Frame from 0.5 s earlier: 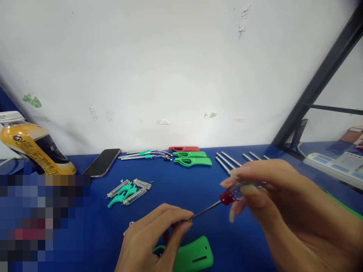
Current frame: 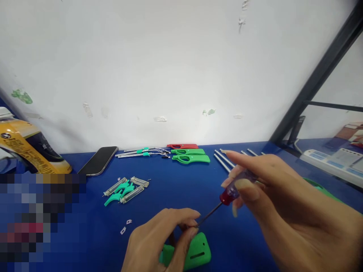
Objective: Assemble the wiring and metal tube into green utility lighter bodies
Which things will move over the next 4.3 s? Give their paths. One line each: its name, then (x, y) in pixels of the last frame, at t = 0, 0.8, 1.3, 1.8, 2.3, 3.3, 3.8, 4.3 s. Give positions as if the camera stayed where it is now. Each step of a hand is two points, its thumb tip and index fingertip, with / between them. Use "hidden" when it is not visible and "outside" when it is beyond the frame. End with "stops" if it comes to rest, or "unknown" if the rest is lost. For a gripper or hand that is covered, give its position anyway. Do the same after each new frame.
red and clear handled screwdriver: (228, 196) (209, 219) (217, 212) (220, 217) (222, 213) (219, 227) (220, 214) (225, 214)
assembled green utility lighter: (186, 260) (206, 252) (203, 252) (201, 253) (198, 254) (197, 257) (200, 256) (207, 253)
right hand: (230, 180)/(226, 155) (205, 206)/(188, 202) (195, 219)/(203, 222) (191, 230)/(215, 225) (195, 223)/(211, 221) (197, 203)/(239, 221) (200, 216)/(228, 227) (200, 225)/(223, 222)

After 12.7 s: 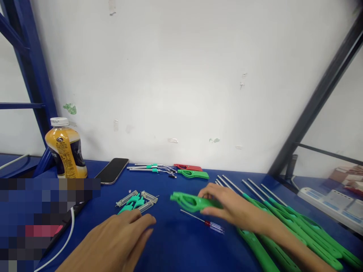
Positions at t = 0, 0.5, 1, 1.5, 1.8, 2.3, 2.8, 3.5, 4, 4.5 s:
green lighter cover half: (197, 202) (202, 211) (209, 199) stops
open green lighter body half: hidden (188, 255) (188, 256) (183, 262) outside outside outside outside outside outside
metal tube with wiring and teal collar: hidden hidden (156, 171) (157, 170) (171, 169) (162, 212) outside outside outside outside
right hand: (201, 212)/(200, 202) (203, 218)/(199, 207) (205, 247)/(196, 229) outside/(191, 258) outside outside/(200, 271) outside outside outside outside

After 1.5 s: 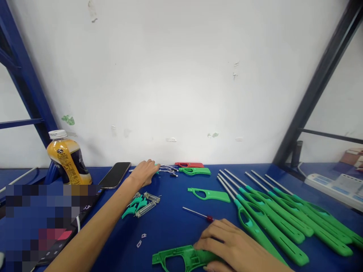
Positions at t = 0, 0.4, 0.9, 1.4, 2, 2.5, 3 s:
open green lighter body half: (188, 258) (195, 270) outside outside outside outside outside
metal tube with wiring and teal collar: (158, 171) (170, 169) (163, 212) outside outside outside outside
right hand: outside/(194, 253) outside/(202, 268) outside/(203, 266) outside/(203, 270) outside/(203, 269) outside outside

